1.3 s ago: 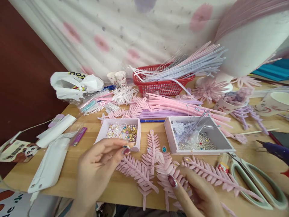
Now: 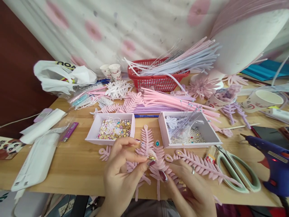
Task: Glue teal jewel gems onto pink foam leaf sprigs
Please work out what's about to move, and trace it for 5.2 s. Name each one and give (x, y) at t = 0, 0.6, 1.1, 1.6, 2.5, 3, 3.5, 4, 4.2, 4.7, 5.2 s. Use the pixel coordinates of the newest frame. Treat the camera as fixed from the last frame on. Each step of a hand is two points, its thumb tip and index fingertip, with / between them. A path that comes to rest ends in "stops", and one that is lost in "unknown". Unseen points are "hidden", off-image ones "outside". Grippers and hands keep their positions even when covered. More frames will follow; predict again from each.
pink leaf sprig: (163, 169) (162, 174) (161, 173) (163, 178) (164, 180) (165, 182) (163, 186) (162, 190) (165, 180) (163, 181) (158, 180)
teal gem with gold backing: (152, 158) (149, 162) (147, 162) (148, 169) (150, 166) (151, 164) (145, 180) (145, 176) (148, 165) (146, 167) (141, 169)
left hand: (144, 154)/(145, 164) (140, 159)/(143, 161) (140, 159)/(144, 162) (143, 164)/(142, 171) (136, 160)/(138, 161) (144, 162)/(149, 161) (140, 176)/(139, 178) (129, 179)/(130, 181) (112, 180)/(116, 185) (133, 166)/(132, 166) (133, 164)/(136, 167)
right hand: (166, 174)/(163, 173) (173, 176)/(162, 174) (171, 175)/(162, 175) (175, 178)/(164, 177) unknown

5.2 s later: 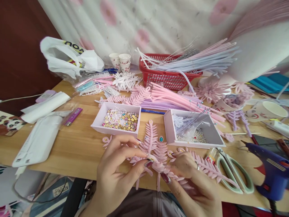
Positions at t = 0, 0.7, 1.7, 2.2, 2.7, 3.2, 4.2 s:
pink leaf sprig: (166, 172) (170, 162) (171, 160) (191, 156) (197, 151) (152, 161) (109, 161)
teal gem with gold backing: (149, 160) (162, 143) (160, 142) (179, 133) (188, 129) (140, 139) hidden
left hand: (141, 154)/(145, 158) (125, 144)/(134, 148) (142, 150)/(150, 159) unknown
right hand: (166, 173)/(164, 175) (172, 160)/(165, 161) (170, 161)/(164, 163) (192, 154)/(182, 157) (200, 153)/(188, 156) (151, 171)/(149, 152) (113, 167)/(108, 163)

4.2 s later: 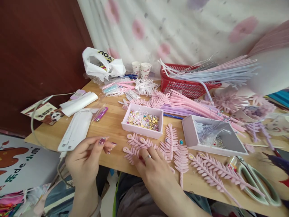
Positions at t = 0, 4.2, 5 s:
pink leaf sprig: (135, 157) (167, 161) (167, 161)
pink leaf sprig: (210, 175) (191, 162) (193, 164)
blue hot glue gun: (281, 164) outside outside
left hand: (103, 136)/(103, 140) (216, 160)/(212, 158) (218, 164)/(216, 167)
right hand: (137, 162)/(134, 158) outside/(275, 212) outside/(272, 210)

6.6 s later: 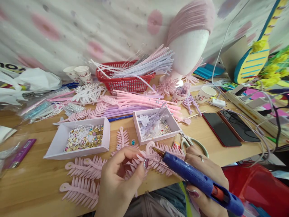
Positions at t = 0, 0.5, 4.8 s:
blue hot glue gun: (197, 180) (193, 184) hidden
left hand: (142, 161)/(140, 163) (140, 160)/(139, 161) (82, 133)/(85, 136)
right hand: (191, 188)/(187, 180) (185, 192)/(176, 180) unknown

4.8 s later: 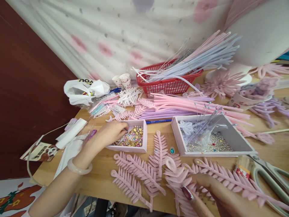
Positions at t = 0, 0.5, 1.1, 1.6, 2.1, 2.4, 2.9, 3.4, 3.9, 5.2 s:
pink leaf sprig: hidden hidden (186, 180) (201, 190) (192, 190) (191, 186) (191, 190) (190, 190) (186, 190) (186, 187)
teal gem with gold backing: hidden hidden (118, 127) (164, 198) (169, 190) (170, 183) (165, 184) (166, 191) (162, 182) (164, 166)
left hand: (124, 131)/(126, 134) (124, 131)/(124, 136) (113, 127)/(114, 126) (145, 200)/(157, 204) (145, 188)/(159, 191) (150, 180)/(166, 183) (148, 176)/(154, 185) (165, 188)/(157, 178) (157, 176)/(156, 180) (158, 168)/(162, 165)

